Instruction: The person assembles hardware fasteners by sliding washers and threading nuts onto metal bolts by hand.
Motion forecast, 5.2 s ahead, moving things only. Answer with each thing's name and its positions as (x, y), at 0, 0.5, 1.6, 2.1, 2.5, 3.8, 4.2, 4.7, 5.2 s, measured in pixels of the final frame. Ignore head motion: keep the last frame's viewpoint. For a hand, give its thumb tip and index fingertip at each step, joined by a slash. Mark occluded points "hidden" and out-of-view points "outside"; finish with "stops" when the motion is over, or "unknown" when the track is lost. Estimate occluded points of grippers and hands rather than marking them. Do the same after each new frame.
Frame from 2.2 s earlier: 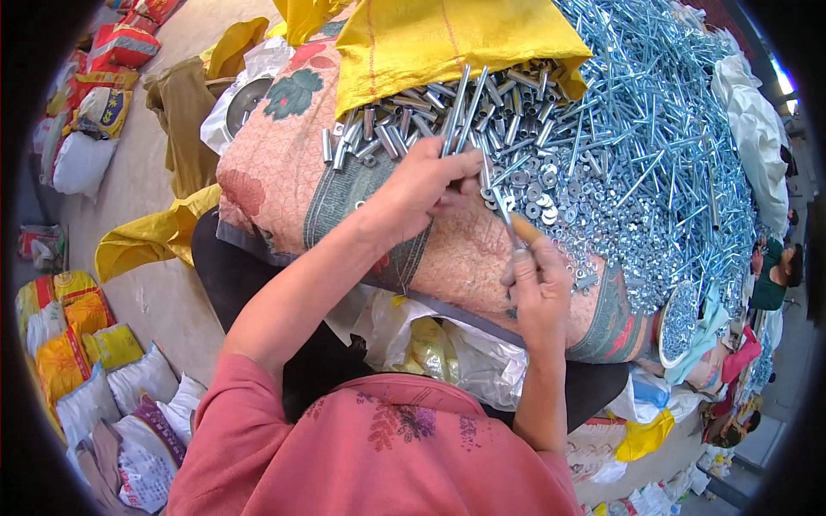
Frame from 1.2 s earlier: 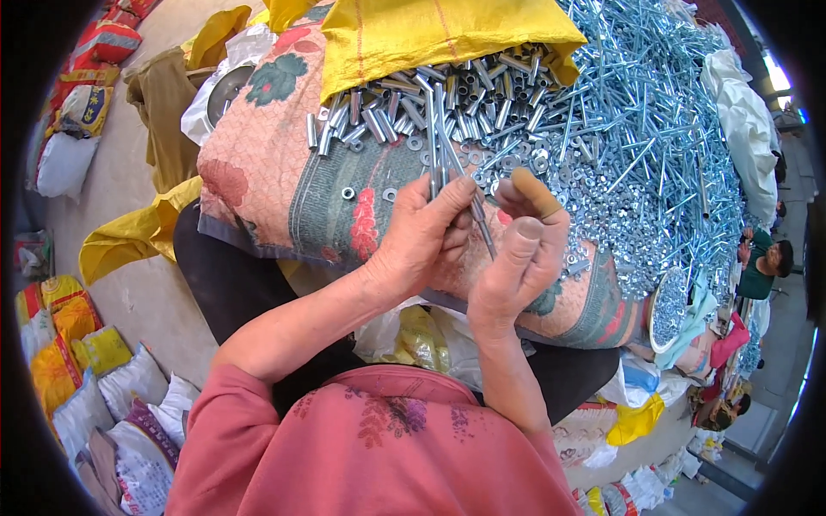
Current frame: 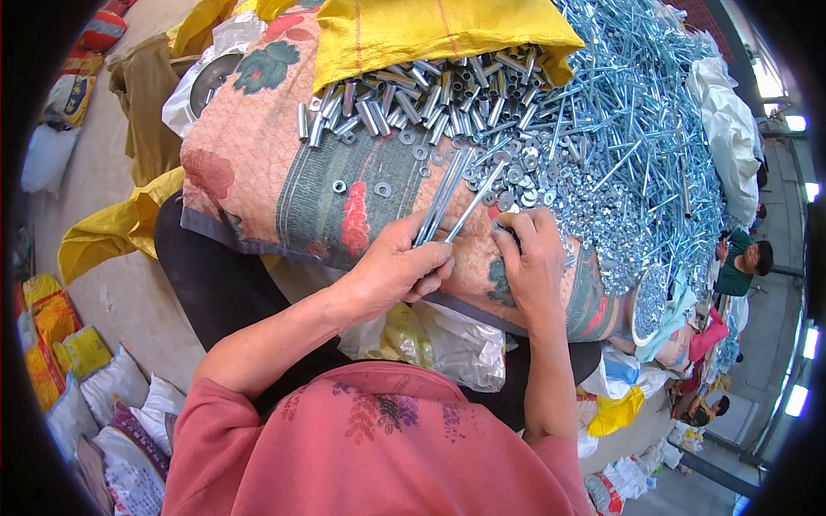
long steel bolt: (472, 206) (476, 213) (497, 276) (507, 278) (501, 283) (513, 280) (517, 283) (518, 277) (515, 293)
long steel bolt: (448, 196) (450, 203) (470, 256) (471, 251) (473, 261) (460, 239) (466, 241) (463, 238) (474, 259)
long steel bolt: (436, 197) (436, 204) (458, 252) (459, 248) (461, 255) (447, 236) (454, 237) (450, 235) (466, 253)
flat steel washer: hidden hidden (539, 260) (470, 293) (468, 295) (480, 280) (487, 286) (489, 282) (489, 295)
small hex nut: hidden hidden hidden (585, 247) (569, 256) (489, 282) (500, 285) (495, 280) (496, 295)
left hand: (449, 252)/(459, 242) (448, 255)/(457, 246) (460, 294)/(461, 298) (462, 297)/(469, 297) (462, 302)/(465, 301) (456, 285)/(454, 288) (460, 288)/(451, 293) (460, 289)/(453, 295) (459, 302)/(451, 299)
right hand: (504, 234)/(508, 226) (523, 249)/(523, 237) (537, 259)/(537, 248) (585, 251)/(592, 243) (572, 261)/(575, 256) (491, 281)/(498, 276) (540, 268)/(527, 253) (537, 280)/(523, 250) (490, 295)/(494, 290)

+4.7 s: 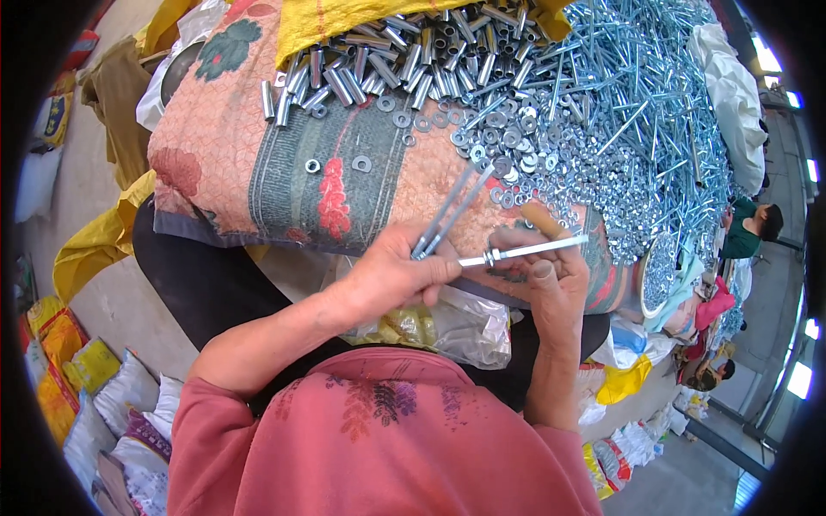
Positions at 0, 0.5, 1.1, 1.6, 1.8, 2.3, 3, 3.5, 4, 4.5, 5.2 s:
long steel bolt: (521, 252) (518, 269) hidden hidden hidden hidden hidden hidden hidden hidden hidden
long steel bolt: (458, 210) (472, 232) (477, 213) (482, 210) (484, 228) (490, 243) (492, 266) (503, 259) (506, 259) (501, 252) (514, 261)
long steel bolt: (444, 208) (463, 226) (454, 212) (453, 212) (455, 222) (465, 233) (458, 237) (451, 221) (458, 228) (454, 223) (457, 229)
flat steel washer: hidden hidden hidden hidden (527, 205) (529, 226) (532, 256) (465, 272) stops
small hex nut: hidden hidden hidden hidden hidden hidden hidden hidden hidden (610, 204) (508, 263)
left hand: (457, 267)/(450, 274) (458, 281)/(449, 277) (452, 254)/(460, 256) (449, 252)/(446, 263) (447, 260)/(437, 272) (456, 269)/(448, 274) (458, 282)/(454, 284) (455, 274)/(451, 280) (461, 277)/(459, 282) (461, 272)/(456, 280) (463, 277)/(460, 285)
right hand: (542, 255)/(525, 220) (492, 272)/(496, 265) (529, 223)/(536, 214) (517, 212)/(520, 200) (523, 216)/(530, 210) (533, 220)/(532, 213) (542, 248)/(526, 241) (563, 236)/(556, 218) (594, 197)/(599, 192) (615, 204)/(614, 205) (509, 264)/(510, 248)

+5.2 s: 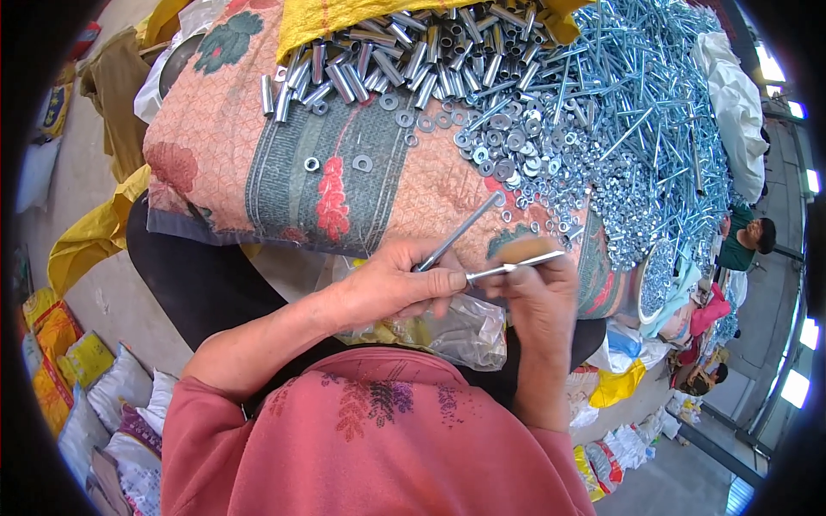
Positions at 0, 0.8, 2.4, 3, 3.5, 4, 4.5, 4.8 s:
long steel bolt: (514, 266) (521, 261) (495, 303) hidden hidden hidden hidden hidden
long steel bolt: (457, 232) (456, 219) (486, 240) (472, 211) (472, 220) (481, 237) (495, 263) (498, 264)
flat steel washer: (469, 279) (495, 262) hidden hidden hidden hidden hidden hidden
flat steel washer: hidden hidden hidden hidden hidden (515, 217) (458, 275) (463, 276)
small hex nut: (507, 268) (505, 262) (497, 303) hidden hidden hidden hidden hidden
left hand: (462, 281)/(459, 289) (452, 269)/(450, 273) (452, 274)/(447, 275) (437, 241)/(436, 257) (443, 249)/(440, 260) (447, 259)/(444, 270) (452, 283)/(446, 291) (456, 280)/(449, 289)
right hand: (509, 269)/(510, 253) (535, 258)/(522, 244) (497, 300)/(502, 279) (506, 214)/(511, 208) (508, 193)/(516, 191) (520, 220)/(517, 210) (530, 261)/(533, 236) (599, 208)/(603, 203)

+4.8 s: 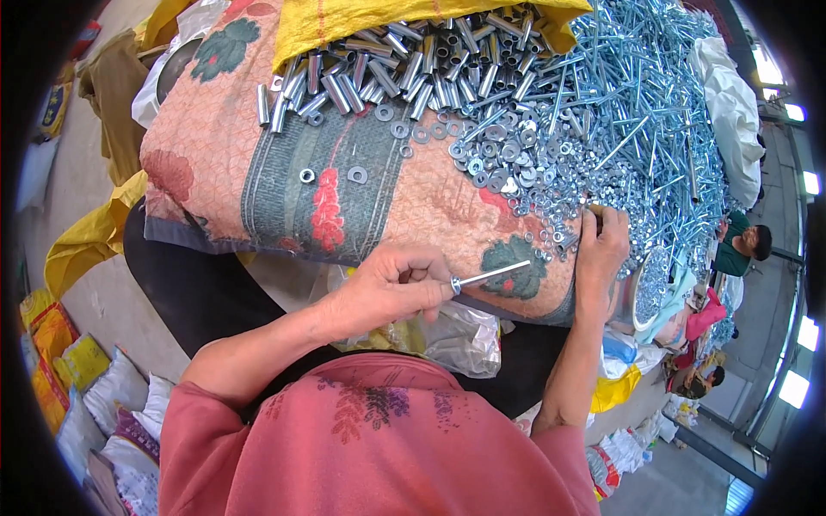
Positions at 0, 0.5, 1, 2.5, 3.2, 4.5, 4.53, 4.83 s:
long steel bolt: (490, 273) (488, 264) (488, 272) (508, 263) (508, 288) hidden hidden hidden
small hex nut: hidden (527, 246) (468, 279) (468, 278) (473, 296) hidden hidden hidden
left hand: (448, 290)/(442, 298) (448, 282)/(440, 294) (452, 285)/(448, 288) (455, 284)/(445, 310) (455, 302)/(442, 308) (416, 332)/(414, 311) stops
right hand: (592, 215)/(596, 210) (537, 244)/(539, 240) (483, 279)/(485, 257) (479, 291)/(480, 261) (468, 297)/(476, 283) (620, 153)/(638, 148) (618, 149)/(638, 144) (621, 144)/(628, 130)

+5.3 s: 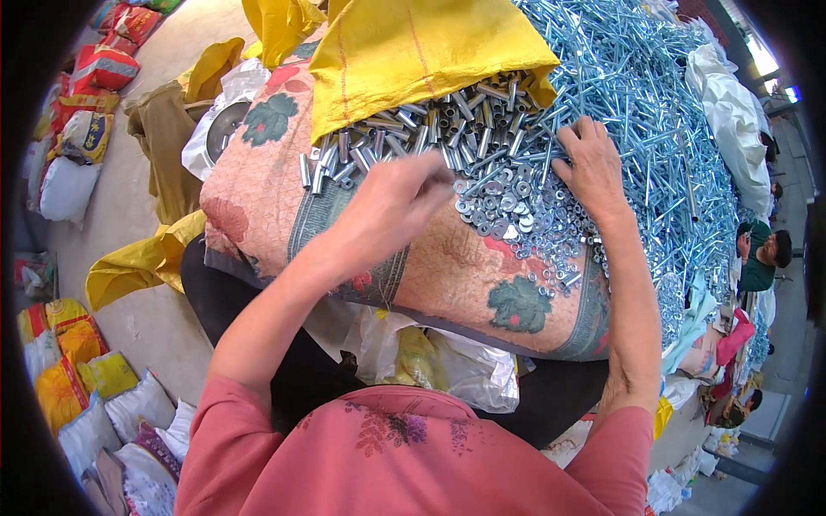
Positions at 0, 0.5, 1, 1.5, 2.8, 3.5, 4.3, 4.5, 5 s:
long steel bolt: (619, 158) (614, 142) (514, 202) (471, 229) (524, 246) (440, 204) (440, 206) (403, 139) (402, 135)
long steel bolt: hidden (641, 157) (567, 213) (530, 229) (550, 212) (492, 239) (514, 253) (518, 253) (534, 234)
metal sleeve tube: hidden (453, 137) (439, 175) (442, 219) (518, 277) (498, 274) (473, 271) hidden hidden
left hand: (451, 198)/(450, 192) (437, 172)/(445, 161) (427, 176)/(428, 163) (454, 227)/(457, 219) (451, 185)/(432, 179) (464, 233)/(457, 229) (479, 235)/(479, 247) (427, 181)/(415, 190) (392, 179)/(376, 163)
right hand: (563, 160)/(566, 143) (627, 162)/(625, 162) (552, 223)/(546, 229) (516, 242)/(516, 242) (532, 213)/(527, 181) (474, 244)/(467, 243) (530, 228)/(508, 214) (535, 233)/(516, 217) (585, 230)/(557, 206)

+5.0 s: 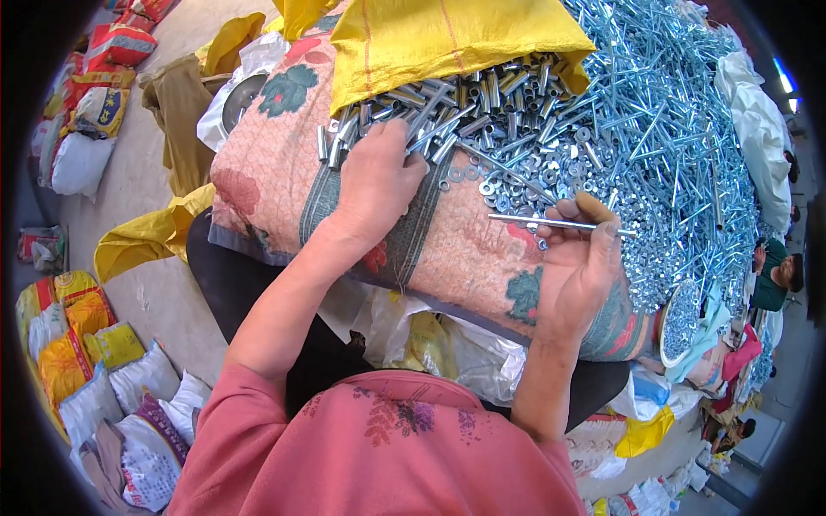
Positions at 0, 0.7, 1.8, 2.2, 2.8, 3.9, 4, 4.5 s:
long steel bolt: (429, 111) (454, 187) (476, 125) (446, 123) (425, 151) (407, 190) (411, 209) (369, 165)
long steel bolt: (561, 224) (539, 225) (494, 125) (469, 110) (458, 146) (429, 175) (430, 175) (388, 143)
long steel bolt: (506, 170) (506, 170) (497, 165) (605, 160) (555, 198) (425, 206) (430, 191) (421, 141)
metal sleeve tube: hidden hidden hidden hidden (467, 213) (455, 248) (441, 246) (401, 216)
left hand: (416, 156)/(399, 139) (451, 229)/(468, 213) (447, 157)/(438, 149) (457, 177)/(453, 172) (463, 212)/(466, 205) (445, 212)/(455, 228) (439, 205)/(458, 218) (410, 177)/(425, 185)
right hand: (615, 225)/(586, 198) (587, 222)/(557, 203) (516, 176)/(517, 159) (597, 156)/(595, 152) (572, 198)/(563, 183) (473, 254)/(471, 200) (431, 267)/(450, 189) (454, 188)/(469, 160)

